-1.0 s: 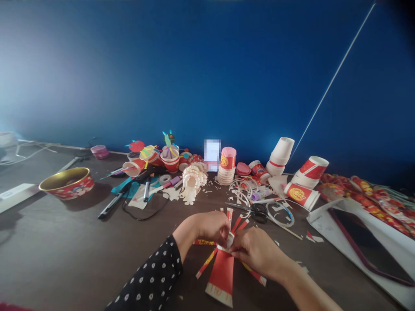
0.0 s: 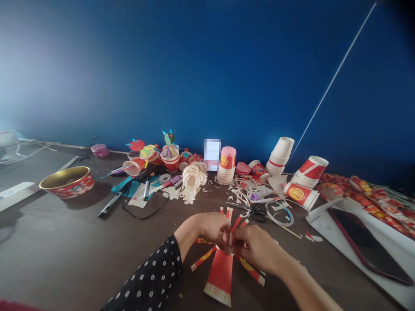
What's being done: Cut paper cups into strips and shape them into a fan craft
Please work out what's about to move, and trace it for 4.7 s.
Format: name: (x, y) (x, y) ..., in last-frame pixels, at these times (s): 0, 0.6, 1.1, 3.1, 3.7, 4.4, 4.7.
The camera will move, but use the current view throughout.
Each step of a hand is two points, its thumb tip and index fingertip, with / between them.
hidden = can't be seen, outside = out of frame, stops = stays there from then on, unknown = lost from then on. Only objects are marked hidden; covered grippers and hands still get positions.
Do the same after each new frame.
right hand: (239, 249)/(232, 250) (243, 247)/(235, 250) (235, 251)/(230, 255) (233, 258)/(231, 252) (233, 255)/(235, 241) (233, 255)/(234, 244) (232, 256)/(236, 245)

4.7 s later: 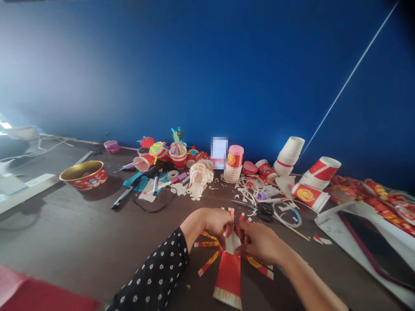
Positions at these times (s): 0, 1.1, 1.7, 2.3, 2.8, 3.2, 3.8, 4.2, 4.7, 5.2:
left hand: (223, 254)/(225, 240) (224, 253)/(227, 238) (221, 248)/(230, 234) (222, 244)/(227, 235) (224, 244)/(226, 232) (224, 244)/(227, 233) (229, 238)/(225, 232) (227, 238)/(226, 232) (228, 236)/(226, 230) (227, 234)/(226, 230)
right hand: (238, 253)/(241, 242) (242, 250)/(243, 244) (244, 253)/(245, 245) (242, 249)/(247, 245) (242, 248)/(247, 242) (242, 247)/(247, 242) (240, 244)/(245, 240) (241, 245)/(245, 240) (240, 239)/(247, 238) (239, 239)/(246, 239)

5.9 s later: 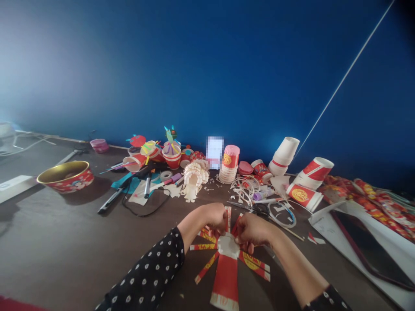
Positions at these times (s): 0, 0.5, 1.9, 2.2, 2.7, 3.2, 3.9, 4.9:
red and white paper cup cut into radial strips: (228, 247) (228, 247) (228, 247) (228, 247) (227, 242) (227, 230) stops
left hand: (222, 235)/(223, 234) (223, 236)/(222, 234) (227, 236)/(224, 234) (226, 236)/(224, 235) (226, 217)/(226, 217) (236, 234)/(238, 215) (231, 220)/(231, 214) (218, 230)/(221, 226)
right hand: (238, 243)/(240, 242) (239, 242)/(240, 243) (234, 240)/(237, 242) (236, 240)/(237, 242) (233, 234)/(238, 239) (240, 216)/(236, 214) (236, 233)/(238, 235) (237, 235)/(239, 239)

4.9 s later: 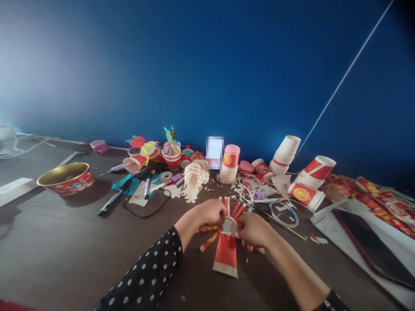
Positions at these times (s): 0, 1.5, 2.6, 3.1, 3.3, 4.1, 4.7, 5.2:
right hand: (238, 235)/(240, 240) (234, 236)/(235, 238) (234, 238)/(234, 241) (231, 237)/(235, 239) stops

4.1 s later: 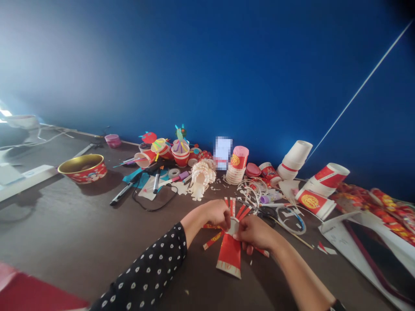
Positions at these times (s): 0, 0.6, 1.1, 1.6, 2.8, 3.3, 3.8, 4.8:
left hand: (225, 230)/(229, 230) (225, 231)/(229, 230) (224, 229)/(229, 231) (226, 229)/(229, 230) (226, 231)/(230, 228) (228, 234)/(231, 231) (229, 236)/(228, 229) (234, 239)/(226, 229)
right hand: (235, 238)/(240, 240) (234, 237)/(240, 240) (235, 237)/(240, 240) (234, 237)/(239, 240) (237, 237)/(240, 239) (237, 237)/(239, 239) (236, 235)/(242, 238) (240, 233)/(245, 233)

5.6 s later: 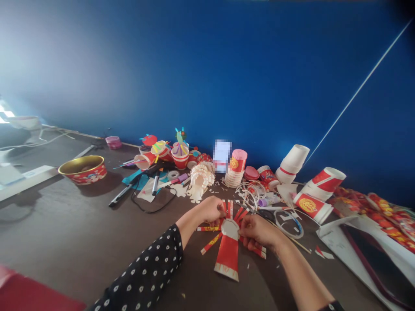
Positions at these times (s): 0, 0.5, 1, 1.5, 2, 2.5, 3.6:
left hand: (224, 215)/(225, 221) (225, 225)/(220, 224) (222, 227)/(221, 225) (223, 227)/(220, 226) (218, 226)/(221, 228) (220, 226)/(220, 225) (252, 239)/(252, 208)
right hand: (237, 232)/(243, 233) (235, 231)/(243, 233) (237, 231)/(241, 232) (239, 224)/(242, 229) (223, 246)/(229, 218) (226, 252)/(227, 223) (266, 212)/(256, 206)

